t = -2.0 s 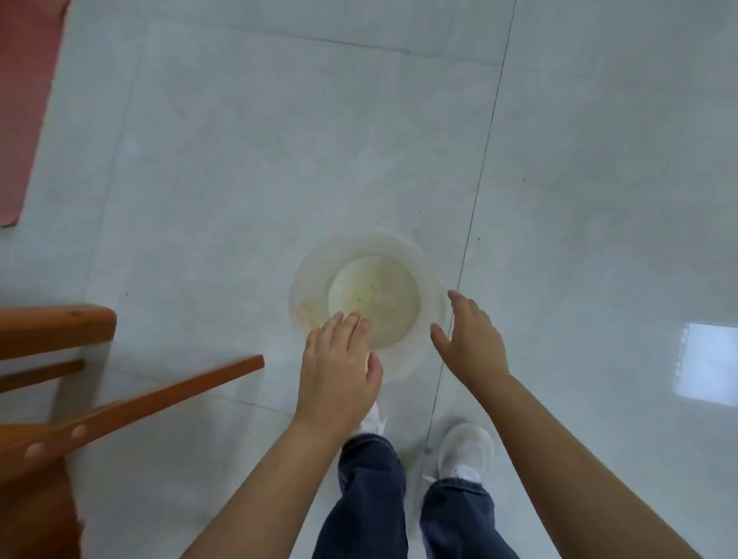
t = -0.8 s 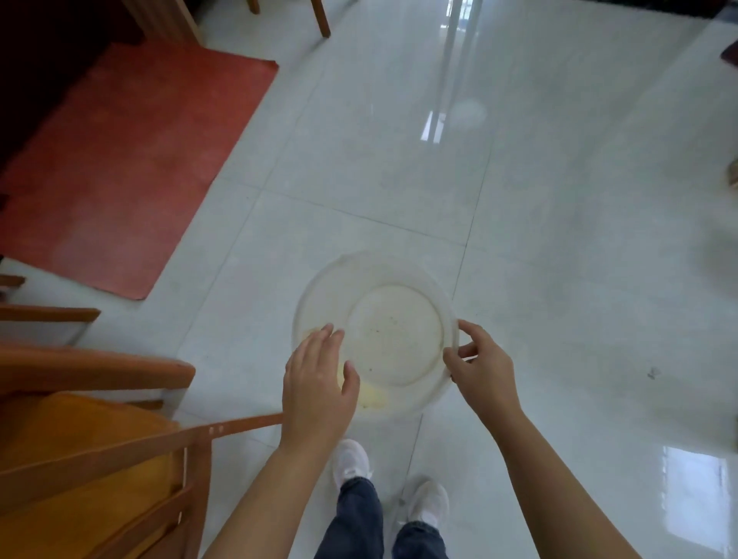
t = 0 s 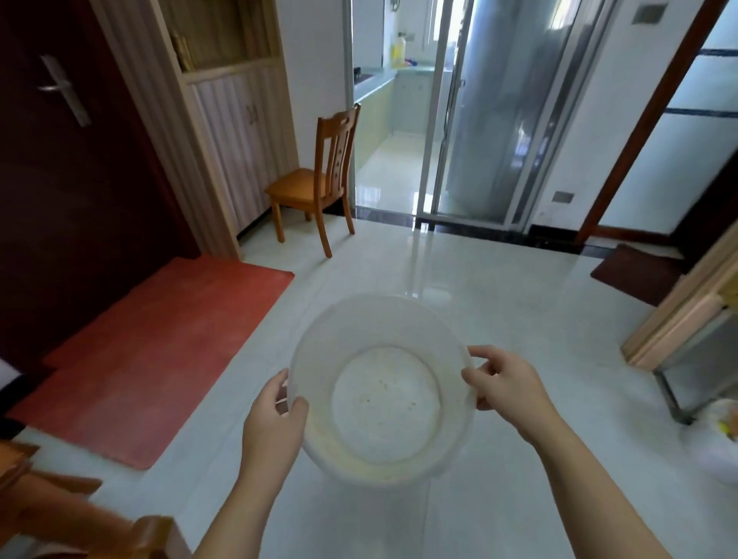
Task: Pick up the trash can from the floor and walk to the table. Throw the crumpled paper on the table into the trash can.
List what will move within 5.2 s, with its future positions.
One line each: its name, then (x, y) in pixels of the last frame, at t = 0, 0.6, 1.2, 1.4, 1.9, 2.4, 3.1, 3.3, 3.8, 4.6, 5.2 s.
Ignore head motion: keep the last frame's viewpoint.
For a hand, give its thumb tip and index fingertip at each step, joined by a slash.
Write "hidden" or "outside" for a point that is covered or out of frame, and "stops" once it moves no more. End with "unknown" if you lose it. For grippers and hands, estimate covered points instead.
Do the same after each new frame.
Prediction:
translucent plastic trash can: (382, 390) (344, 323) (317, 278) (278, 276) (146, 244) outside outside outside outside outside outside
left hand: (300, 397)/(294, 365) (264, 332)/(263, 317) (254, 300)/(242, 286) (213, 299)/(203, 285) (74, 256)/(65, 242) outside outside outside outside outside outside
right hand: (466, 374)/(455, 355) (417, 294)/(405, 286) (363, 243)/(352, 234) (317, 235)/(307, 227) (181, 207)/(173, 201) (53, 202)/(42, 196) outside outside outside outside outside

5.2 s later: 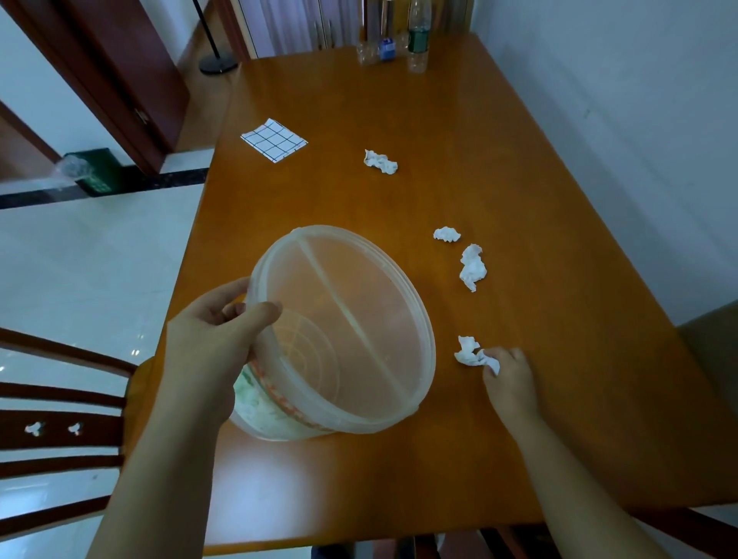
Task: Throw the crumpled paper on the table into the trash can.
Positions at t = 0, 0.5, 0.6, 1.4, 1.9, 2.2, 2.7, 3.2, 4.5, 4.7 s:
translucent plastic trash can: (337, 334) (313, 346) (307, 352) (234, 303) (300, 224) (322, 201) (327, 193) (304, 215) (118, 553) outside
crumpled white paper: (475, 355) (483, 321) (470, 314) (211, 334) (272, 248) (296, 223) (302, 214) (282, 243) outside outside
crumpled white paper: (472, 267) (472, 267) (472, 267) (472, 267) (472, 267) (472, 267) (463, 264) (441, 287) outside outside
left hand: (279, 302)/(262, 273) (250, 307)/(242, 276) (243, 310)/(239, 276) (189, 270)/(174, 241) (259, 193)/(248, 166) (286, 169)/(274, 146) (293, 161)/(280, 142) (259, 182)/(250, 165) outside outside
right hand: (489, 366)/(485, 352) (495, 335)/(493, 315) (480, 324)/(479, 303) (326, 305)/(331, 275) (433, 259)/(446, 238) (455, 261)/(470, 243) (453, 269)/(465, 257) (446, 288)/(444, 279) (230, 496)/(235, 439) outside/(185, 552)

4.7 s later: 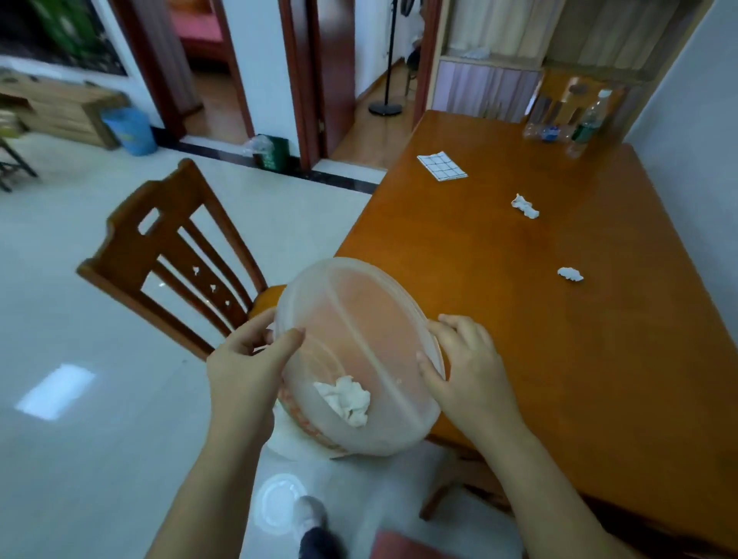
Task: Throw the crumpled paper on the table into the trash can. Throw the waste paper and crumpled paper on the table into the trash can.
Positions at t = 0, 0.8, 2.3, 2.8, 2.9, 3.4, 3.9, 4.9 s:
translucent plastic trash can: (356, 360) outside (5, 137) (122, 88) (143, 81) (247, 90) (317, 84) (404, 78)
crumpled white paper: (353, 400) outside outside (109, 90) (130, 82) (237, 95) (305, 88) (393, 78)
left hand: (298, 324)/(285, 301) outside outside (111, 76)/(105, 66) (131, 68)/(128, 59) (230, 68)/(233, 62) (310, 58)/(316, 56) (406, 65)/(409, 61)
right hand: (419, 351)/(426, 319) outside (52, 141)/(59, 128) (167, 115)/(178, 107) (188, 109)/(199, 102) (271, 110)/(281, 103) (329, 108)/(339, 106) (425, 153)/(442, 157)

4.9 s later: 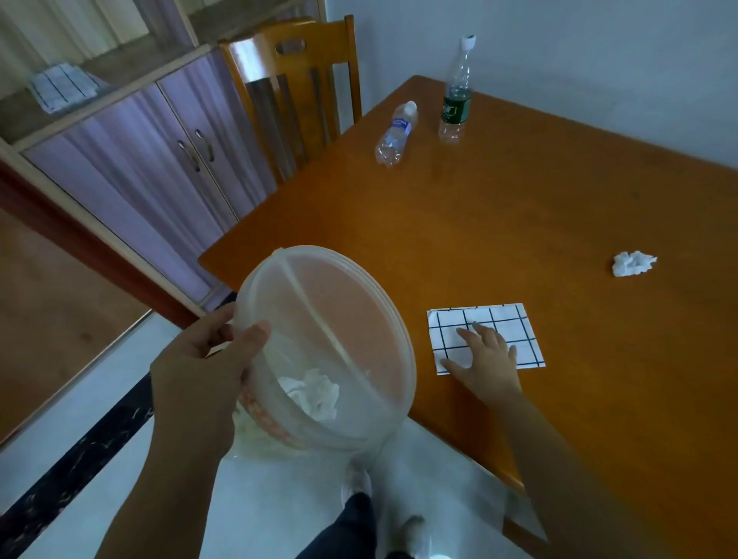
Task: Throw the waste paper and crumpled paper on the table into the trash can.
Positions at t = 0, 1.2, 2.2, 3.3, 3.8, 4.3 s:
translucent plastic trash can: (323, 352) (377, 330) (511, 229) hidden hidden (662, 200)
crumpled white paper: (318, 395) (365, 370) (502, 273) hidden hidden (643, 231)
crumpled white paper: (633, 264) (633, 264) (633, 264) (633, 264) (630, 299) (731, 274)
white grid-patterned paper: (484, 337) (497, 300) (527, 239) hidden hidden (669, 214)
left hand: (261, 322)/(247, 300) (315, 288)/(307, 268) (473, 186)/(476, 165) unknown
right hand: (442, 356)/(460, 325) (516, 299)/(514, 304) (568, 277)/(579, 253) (616, 260)/(625, 246) (636, 295)/(629, 290) (733, 274)/outside

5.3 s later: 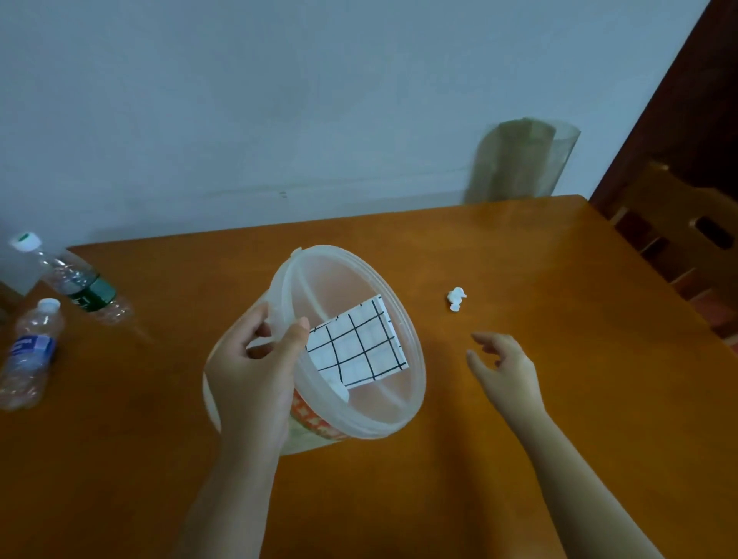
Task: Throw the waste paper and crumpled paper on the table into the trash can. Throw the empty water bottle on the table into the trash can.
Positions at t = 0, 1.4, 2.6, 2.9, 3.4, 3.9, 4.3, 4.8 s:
translucent plastic trash can: (334, 349) (368, 317) outside hidden outside outside outside outside
small crumpled white paper: (457, 299) (450, 363) outside hidden outside outside outside outside
crumpled white paper: (336, 392) (375, 351) hidden hidden outside outside outside outside
white grid-patterned paper: (357, 345) (381, 314) outside hidden outside outside outside outside
left hand: (308, 317)/(299, 306) (322, 302)/(309, 282) unknown
right hand: (466, 349)/(471, 332) (448, 368)/(447, 355) outside outside outside outside outside outside

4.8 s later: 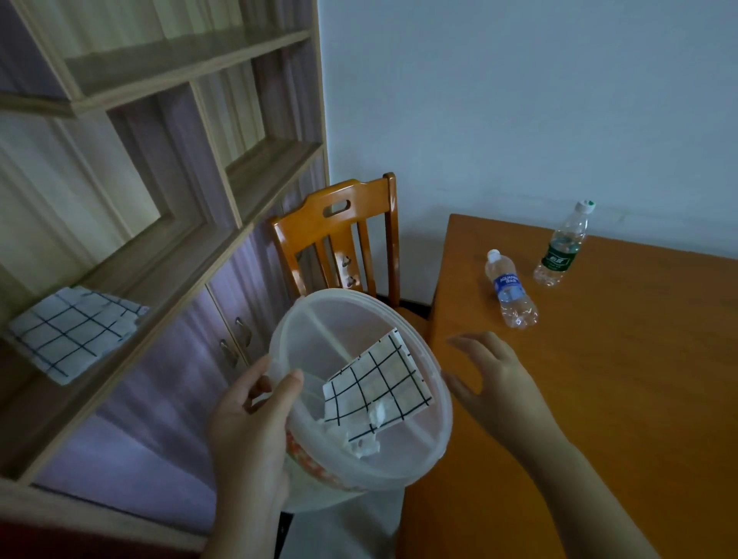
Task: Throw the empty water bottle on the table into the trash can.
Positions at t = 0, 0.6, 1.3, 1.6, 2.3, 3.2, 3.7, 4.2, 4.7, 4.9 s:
translucent plastic trash can: (359, 395) (406, 290) (416, 230) (413, 221) (430, 201) (443, 204) (441, 204) (440, 202) (467, 203) (476, 202)
small crumpled white paper: (377, 415) (418, 307) (414, 241) (411, 231) (431, 209) hidden hidden hidden hidden hidden
crumpled white paper: (361, 444) (396, 319) (399, 245) (397, 236) (420, 214) (428, 219) hidden hidden hidden hidden
white grid-patterned paper: (376, 387) (424, 291) (423, 232) (420, 222) (436, 203) (449, 207) (439, 207) (445, 205) (472, 206) (483, 206)
empty water bottle with blue label: (511, 289) (511, 289) (511, 289) (511, 289) (505, 284) (489, 228) (455, 236) (448, 214) (476, 214) (485, 213)
left hand: (295, 370)/(278, 354) (364, 255)/(366, 239) (406, 206)/(404, 191) (403, 199)/(403, 190) (415, 188)/(415, 170) (427, 180)/(428, 170) (429, 180)/(426, 171) (432, 177)/(428, 168) (457, 175)/(452, 166) (464, 175)/(460, 166)
right hand: (442, 373)/(446, 336) (484, 323)/(499, 296) (474, 276)/(498, 259) (473, 273)/(497, 259) (494, 287)/(521, 277) (478, 238)/(501, 209) (456, 227)/(470, 203) (484, 221)/(511, 203) (544, 230)/(581, 221) (553, 228)/(594, 222)

